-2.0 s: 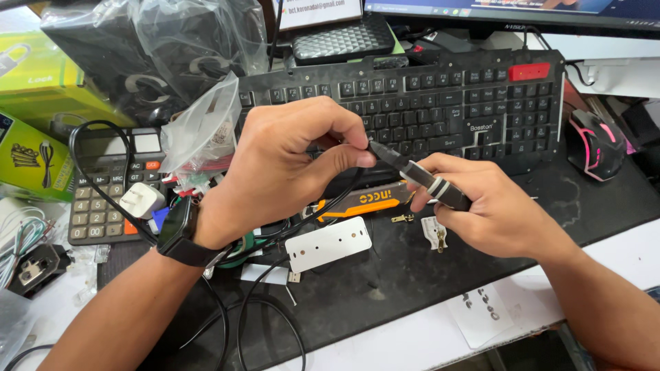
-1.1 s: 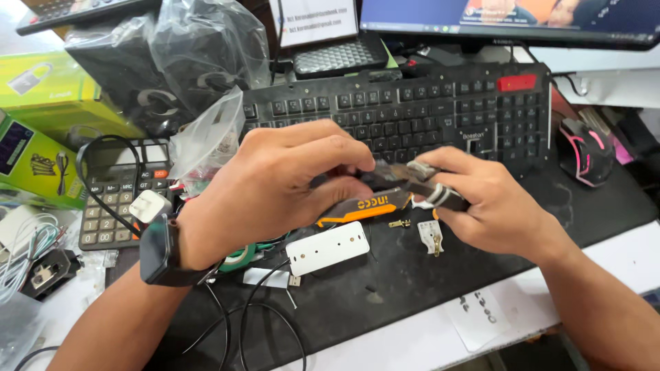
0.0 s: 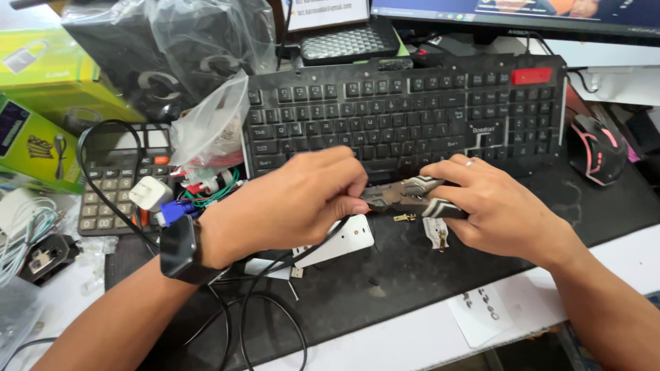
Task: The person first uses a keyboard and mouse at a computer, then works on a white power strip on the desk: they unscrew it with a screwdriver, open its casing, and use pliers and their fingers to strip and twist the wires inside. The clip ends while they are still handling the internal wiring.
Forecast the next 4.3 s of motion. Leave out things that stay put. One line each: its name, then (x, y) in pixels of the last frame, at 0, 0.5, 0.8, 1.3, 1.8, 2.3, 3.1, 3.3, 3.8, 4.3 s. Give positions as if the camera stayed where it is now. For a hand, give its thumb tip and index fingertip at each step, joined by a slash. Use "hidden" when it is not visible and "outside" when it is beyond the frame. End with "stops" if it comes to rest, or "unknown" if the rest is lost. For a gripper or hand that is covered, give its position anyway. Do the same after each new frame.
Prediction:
black and grey wire-stripping pliers: (415, 197) (420, 183) (441, 173) (463, 167) (449, 168) (446, 164) (426, 170) (425, 172) (423, 172) (421, 181)
black two-core power cord: (340, 224) (342, 200) (339, 186) (336, 165) (350, 150) (248, 298) (406, 171) (407, 172) (410, 177) (393, 209)
left hand: (365, 209)/(348, 194) (360, 188)/(349, 176) (329, 172)/(317, 161) (292, 143)/(273, 141) (385, 175)/(385, 127) (359, 117)/(360, 99) (398, 184)/(392, 173) (399, 186)/(392, 179) (397, 199)/(396, 181) (381, 209)/(381, 193)
right hand: (446, 218)/(426, 198) (451, 201)/(436, 181) (464, 195)/(442, 178) (490, 192)/(472, 182) (467, 208)/(447, 201) (476, 220)/(436, 203) (440, 232)/(416, 212) (437, 233)/(420, 222) (426, 230)/(427, 225) (431, 237)/(428, 231)

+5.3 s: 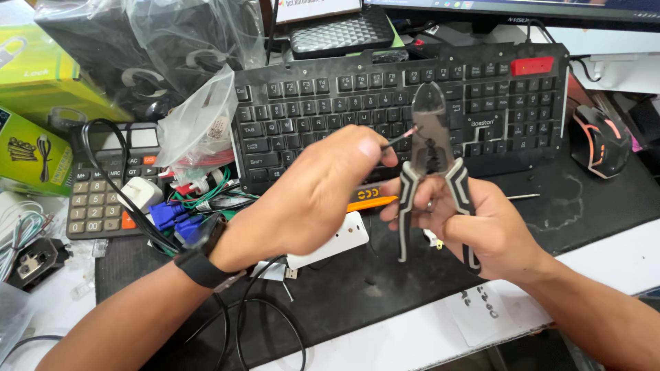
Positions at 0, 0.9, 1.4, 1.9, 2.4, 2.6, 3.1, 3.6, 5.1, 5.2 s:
black and grey wire-stripping pliers: (433, 160) (415, 170) (411, 173) (411, 174) (417, 180) (409, 183) (447, 147) (455, 166) (513, 183) (513, 183)
black two-core power cord: (390, 144) (386, 165) (391, 172) (392, 172) (387, 175) (389, 184) (371, 177) (363, 146) (395, 191) (395, 190)
left hand: (376, 154)/(380, 164) (394, 181)/(381, 166) (398, 186)/(385, 173) (398, 188)/(385, 173) (404, 212)/(384, 189) (386, 201)/(371, 195) (391, 185)/(349, 190) (379, 153)/(366, 158) (397, 198)/(394, 186) (397, 198)/(394, 187)
right hand: (445, 228)/(422, 203) (439, 236)/(416, 146) (422, 231)/(407, 151) (415, 229)/(401, 151) (426, 230)/(406, 163) (427, 249)/(393, 184) (443, 223)/(423, 137) (454, 204)/(442, 156) (422, 200)/(415, 187) (419, 200)/(410, 188)

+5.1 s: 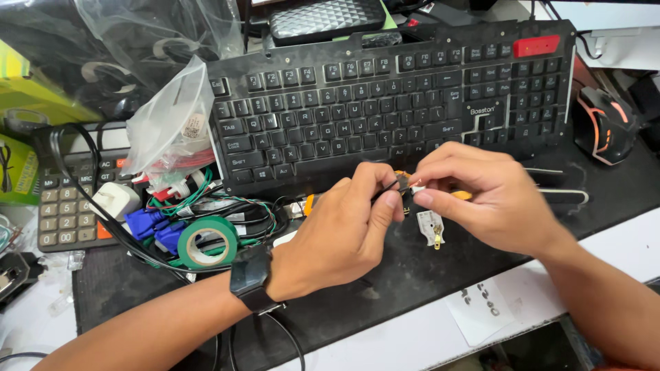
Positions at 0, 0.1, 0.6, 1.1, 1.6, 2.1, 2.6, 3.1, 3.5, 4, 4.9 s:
black two-core power cord: (392, 190) (391, 189) (397, 198) (389, 195) (385, 183) (379, 172) (384, 172) (386, 183) (389, 175) (386, 176) (395, 187)
left hand: (394, 198)/(391, 184) (395, 199)/(391, 185) (403, 207)/(396, 201) (397, 200)/(391, 194) (391, 186)/(390, 186) (386, 176)/(386, 179) (385, 177)/(384, 177) (393, 188)/(388, 182) (390, 182)/(387, 179) (391, 184)/(387, 179) (390, 190)/(399, 183)
right hand: (421, 199)/(413, 184) (418, 199)/(408, 186) (419, 200)/(412, 195) (418, 194)/(408, 192) (409, 179)/(402, 178) (406, 177)/(399, 176) (406, 180)/(406, 161) (415, 177)/(406, 184) (404, 178)/(409, 161) (412, 182)/(405, 178) (428, 180)/(414, 170)

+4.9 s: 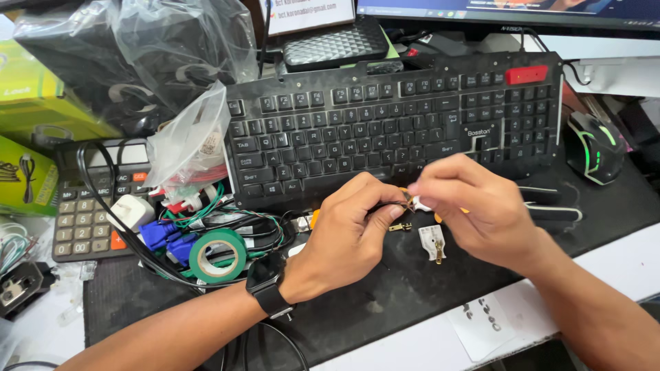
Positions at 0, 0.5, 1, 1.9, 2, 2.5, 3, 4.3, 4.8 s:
left hand: (395, 207)/(403, 200) (403, 218)/(404, 207) (398, 207)/(404, 199) (397, 210)/(405, 198) (396, 207)/(404, 197) (406, 223)/(405, 212) (401, 211)/(402, 203) (397, 204)/(390, 197) (396, 206)/(391, 199)
right hand: (431, 198)/(418, 188) (424, 216)/(426, 207) (422, 216)/(415, 202) (421, 216)/(417, 200) (416, 220)/(412, 204) (424, 205)/(427, 213) (418, 215)/(416, 202) (410, 211)/(411, 199) (420, 202)/(426, 220)

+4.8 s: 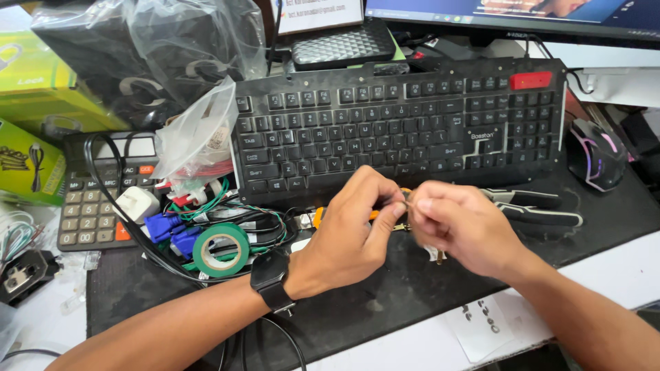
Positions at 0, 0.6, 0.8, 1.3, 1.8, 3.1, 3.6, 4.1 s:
black two-core power cord: (398, 203) (398, 208) (399, 205) (401, 203) (403, 204) (410, 220) (412, 221) (409, 215)
left hand: (398, 205)/(393, 198) (402, 211)/(397, 204) (403, 212)/(400, 203) (406, 212)/(409, 199) (404, 208)/(402, 205) (413, 227)/(415, 222) (411, 232)/(412, 217) (407, 216)/(406, 212)
right hand: (422, 203)/(427, 221) (422, 204)/(424, 219) (430, 198)/(422, 202) (415, 205)/(413, 195) (416, 206)/(418, 199) (429, 225)/(418, 210) (429, 220)/(433, 221) (428, 223)/(417, 209)

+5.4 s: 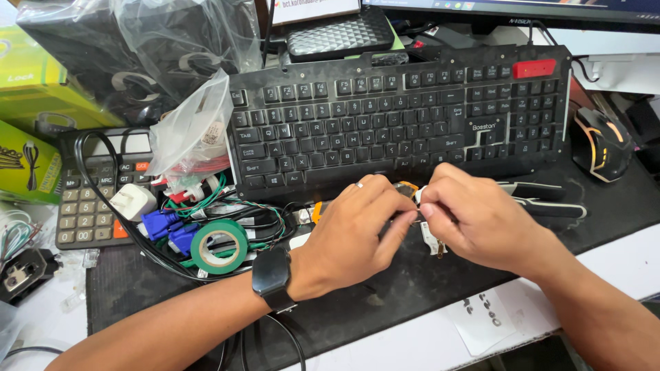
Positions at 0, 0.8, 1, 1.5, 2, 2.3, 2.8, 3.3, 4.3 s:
black two-core power cord: (414, 210) (410, 211) (410, 212) (397, 193) (398, 193) (404, 204) stops
left hand: (411, 221)/(406, 213) (405, 217)/(403, 213) (406, 219)/(403, 214) (391, 200)/(397, 189) (395, 201)/(396, 191) (398, 211)/(404, 201) (399, 209)/(401, 197) (398, 206)/(399, 193) (402, 212)/(404, 197)
right hand: (425, 210)/(429, 202) (424, 215)/(417, 203) (425, 219)/(420, 206) (431, 183)/(426, 187) (412, 199)/(409, 184) (425, 204)/(426, 203) (419, 204)/(421, 197) (422, 207)/(427, 190) (419, 202)/(420, 195)

